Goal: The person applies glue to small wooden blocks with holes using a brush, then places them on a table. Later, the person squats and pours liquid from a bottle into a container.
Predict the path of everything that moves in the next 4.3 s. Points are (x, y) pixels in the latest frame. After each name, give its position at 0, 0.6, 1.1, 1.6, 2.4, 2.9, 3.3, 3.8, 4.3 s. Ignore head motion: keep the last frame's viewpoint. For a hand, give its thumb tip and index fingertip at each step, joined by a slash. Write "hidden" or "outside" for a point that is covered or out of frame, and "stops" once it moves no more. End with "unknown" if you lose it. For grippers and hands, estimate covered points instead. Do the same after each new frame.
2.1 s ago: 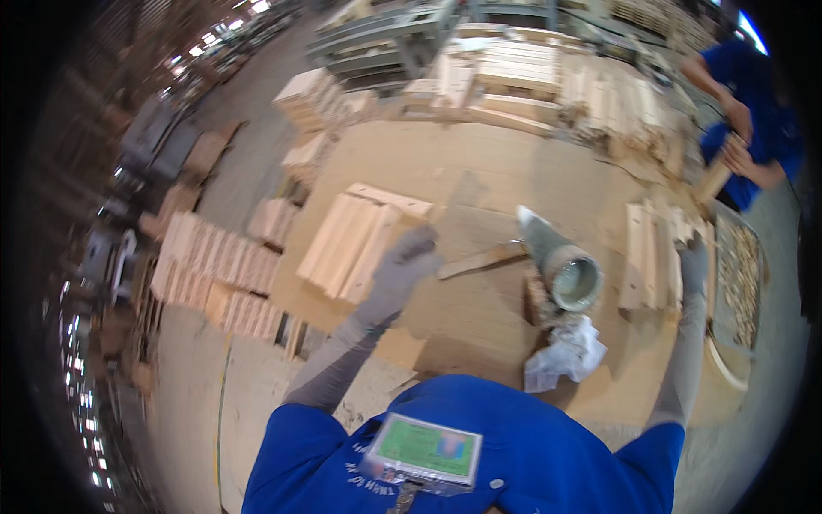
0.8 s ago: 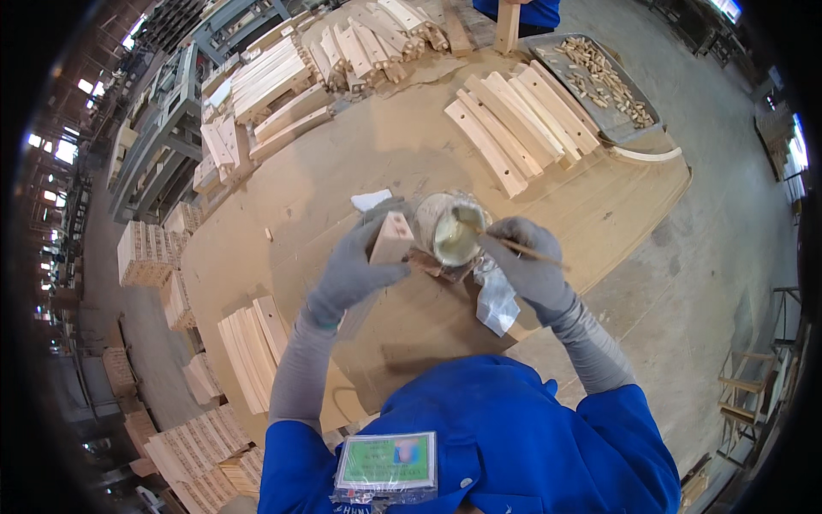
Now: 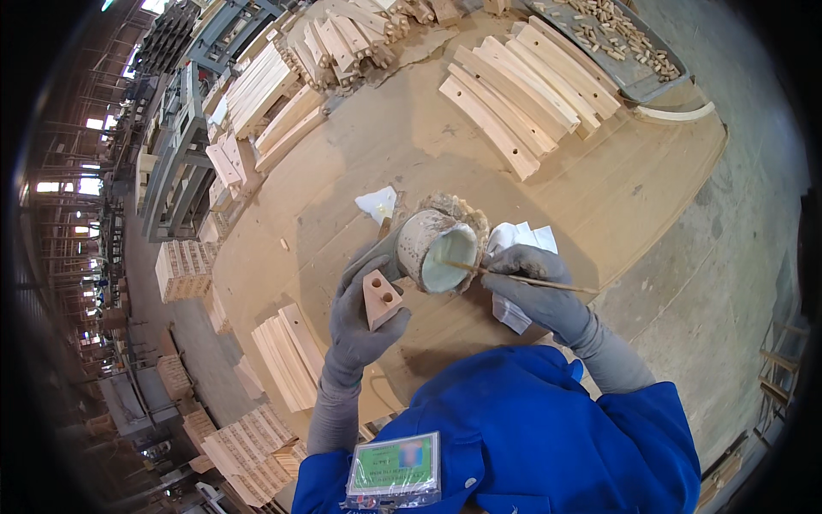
thin wooden glue brush: (520, 279) (526, 306) (511, 301) (534, 260) (452, 200) (528, 236) (536, 271) (526, 256) (438, 191)
curved wooden block with holes: (380, 302) (381, 302) (382, 300) (385, 294) (390, 291) (389, 287) (387, 287) (389, 290) (393, 292)
right hand: (494, 280)/(498, 274) (494, 315)/(502, 299) (486, 304)/(491, 292) (519, 260)/(520, 253) (404, 250)/(414, 244) (485, 241)/(494, 232) (507, 278)/(509, 267) (515, 249)/(517, 246) (395, 233)/(409, 227)

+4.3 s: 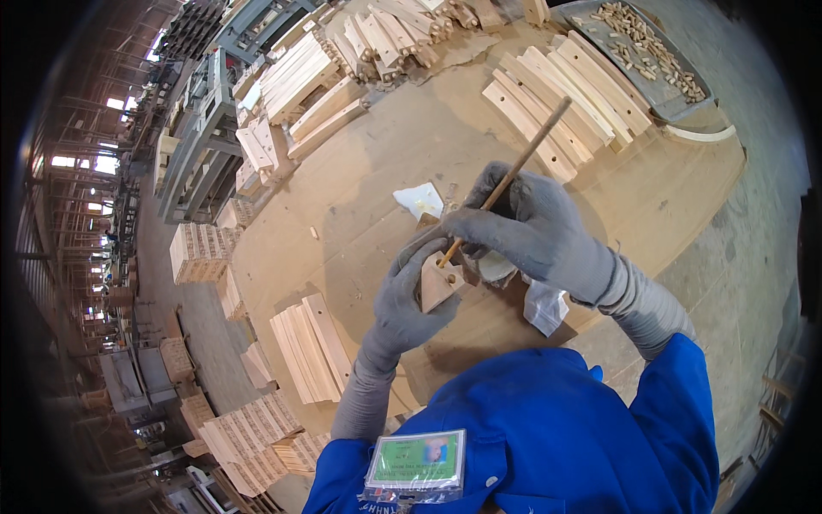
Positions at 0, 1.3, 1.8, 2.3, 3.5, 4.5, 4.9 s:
thin wooden glue brush: (503, 185) (400, 307) (580, 264) (555, 298) (553, 301) (554, 279) (561, 278)
curved wooden block with holes: (438, 284) (315, 252) (386, 316) (440, 276) (436, 281) stops
crusty green glue container: (485, 257) (468, 242) (468, 242) (484, 236) stops
left hand: (451, 296)/(440, 242) (328, 341)/(265, 314) (408, 306)/(402, 268) (468, 296)/(453, 262) (462, 291)/(440, 248) stops
right hand: (462, 220)/(471, 217) (355, 339)/(335, 235) (554, 261)/(553, 246) (534, 289)/(544, 282) (526, 291)/(537, 283) (533, 284)/(535, 275) (532, 280)/(534, 274)

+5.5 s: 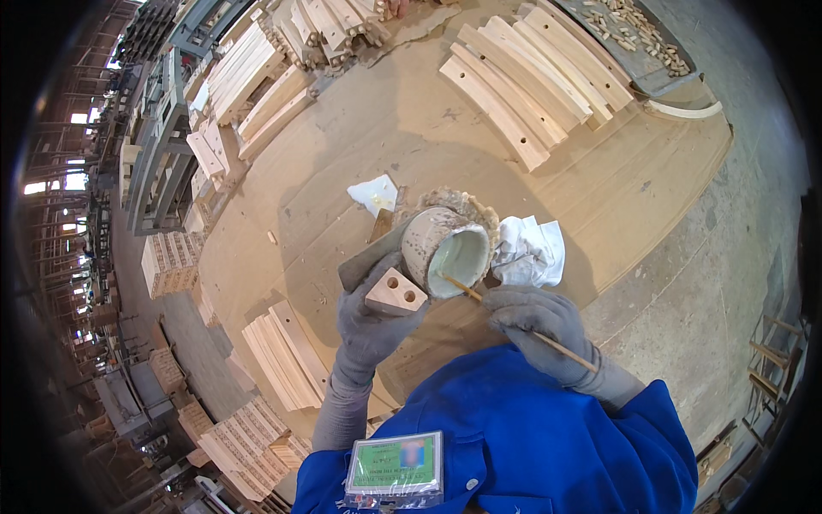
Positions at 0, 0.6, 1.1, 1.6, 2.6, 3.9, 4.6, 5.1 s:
thin wooden glue brush: (518, 321) (515, 320) (538, 248) (494, 314) (495, 282) (552, 288) (517, 331) (521, 311)
curved wooden block with holes: (394, 294) (395, 296) (364, 314) (398, 337) (410, 344) (394, 294) (381, 304) (362, 295)
crusty green glue container: (437, 251) (438, 250) (424, 259) (404, 287) (404, 287) (433, 271) (440, 261) (433, 258)
left hand: (424, 303)/(395, 259) (423, 304)/(394, 262) (399, 320)/(365, 279) (415, 349)/(387, 313) (432, 359)/(407, 319) (427, 310)/(400, 274) (415, 306)/(394, 284) (404, 302)/(371, 262)
right hand: (501, 321)/(505, 316) (487, 322)/(498, 310) (544, 235)/(542, 241) (442, 350)/(456, 326) (447, 321)/(455, 294) (519, 285)/(525, 274) (490, 328)/(499, 316) (505, 315)/(519, 300)

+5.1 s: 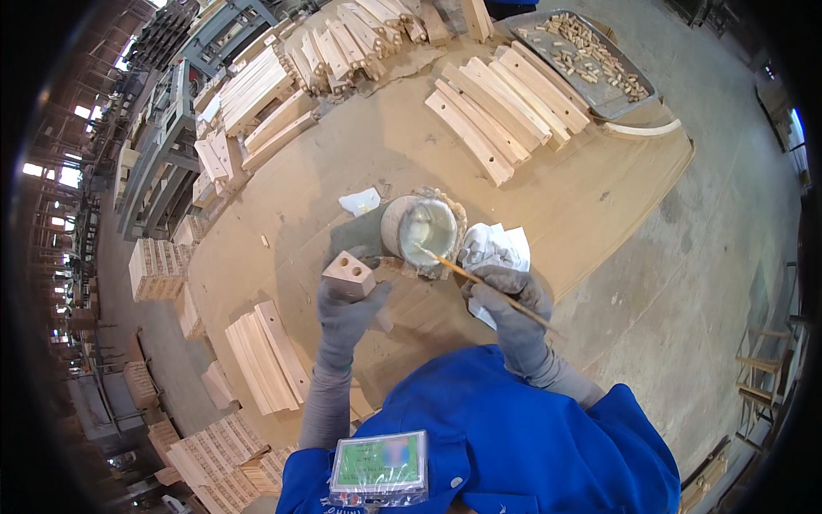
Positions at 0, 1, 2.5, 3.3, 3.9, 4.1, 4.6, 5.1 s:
thin wooden glue brush: (488, 288) (602, 261) (694, 195) (656, 171) (663, 178) (641, 180) (561, 231) (487, 282)
curved wooden block with holes: (348, 276) (357, 306) (586, 251) (582, 204) (514, 95) (499, 104) stops
curved wooden block with holes: (284, 351) (284, 351) (284, 351) (284, 351) (284, 351) (284, 351) (286, 339) (312, 336)
left hand: (384, 286)/(358, 247) (325, 308)/(335, 270) (576, 273)/(575, 225) (597, 215)/(575, 199) (531, 139)/(512, 122) (427, 217)/(407, 190) (295, 324)/(277, 331) (335, 341)/(308, 321)
right hand: (474, 291)/(486, 279) (604, 267)/(612, 255) (686, 197)/(684, 190) (671, 163)/(664, 163) (674, 180)/(667, 171) (657, 180)/(648, 171) (586, 215)/(573, 216) (495, 275)/(496, 264)

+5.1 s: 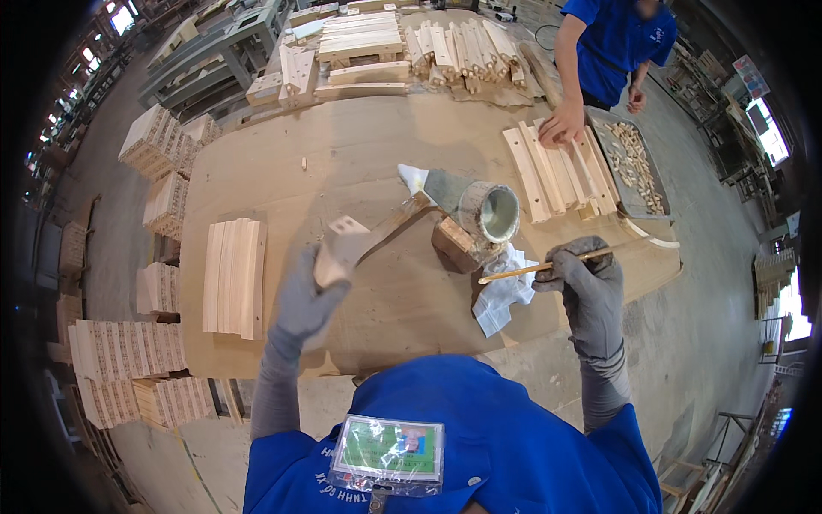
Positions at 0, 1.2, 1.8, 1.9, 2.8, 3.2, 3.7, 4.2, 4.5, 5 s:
thin wooden glue brush: (552, 263) (536, 251) (519, 245) (524, 250) (562, 255) (541, 270) (532, 263) (574, 259) (555, 256) (558, 264)
curved wooden block with holes: (334, 263) (414, 318) (419, 316) (420, 317) (421, 226) (474, 197) (443, 212) (479, 202) (487, 198) (481, 210)
crusty green glue container: (478, 206) (478, 206) (478, 206) (478, 206) (482, 209) (498, 214) (486, 215) (500, 219) stops
left hand: (346, 282)/(326, 250) (428, 346)/(419, 318) (430, 346)/(425, 316) (431, 347)/(424, 316) (445, 222)/(440, 207) (484, 216)/(479, 210) (460, 197)/(455, 209) (483, 228)/(474, 210) (490, 226)/(486, 199) (481, 237)/(473, 211)
right hand: (564, 257)/(562, 253) (501, 263)/(498, 249) (489, 256)/(490, 234) (491, 262)/(491, 238) (543, 237)/(545, 243) (528, 266)/(532, 262) (535, 271)/(542, 266) (558, 254)/(563, 249) (533, 244)/(538, 231) (537, 257)/(542, 253)

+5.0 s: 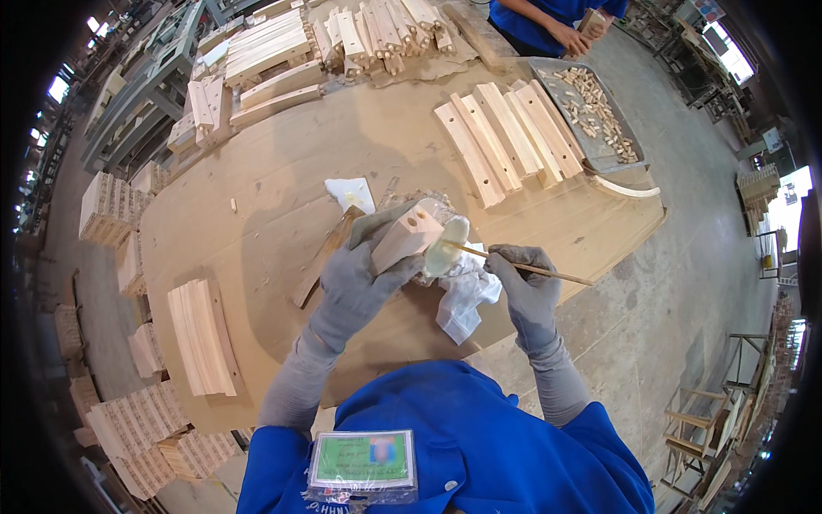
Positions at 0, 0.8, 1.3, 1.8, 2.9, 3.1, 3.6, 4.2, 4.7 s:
thin wooden glue brush: (519, 265) (488, 294) (455, 324) (505, 279) (503, 256) (504, 262) (493, 266) (415, 320) (543, 319)
curved wooden block with holes: (403, 239) (369, 251) (366, 255) (381, 250) (387, 241) (388, 241) (247, 310) (333, 292) (315, 313)
crusty green glue container: (437, 242) (439, 235) (438, 238) (436, 233) (429, 239) (427, 243) (402, 255) stops
left hand: (416, 263)/(403, 232) (387, 269)/(379, 257) (381, 271)/(376, 260) (396, 270)/(383, 250) (400, 264)/(396, 244) (398, 267)/(391, 249) (287, 311)/(256, 275) (327, 346)/(285, 325) (348, 342)/(313, 297)
right hand: (492, 262)/(499, 254) (473, 296)/(481, 277) (443, 322)/(440, 305) (486, 279)/(495, 268) (490, 249)/(489, 247) (486, 257)/(481, 256) (506, 268)/(488, 255) (361, 329)/(369, 258) (525, 319)/(493, 251)

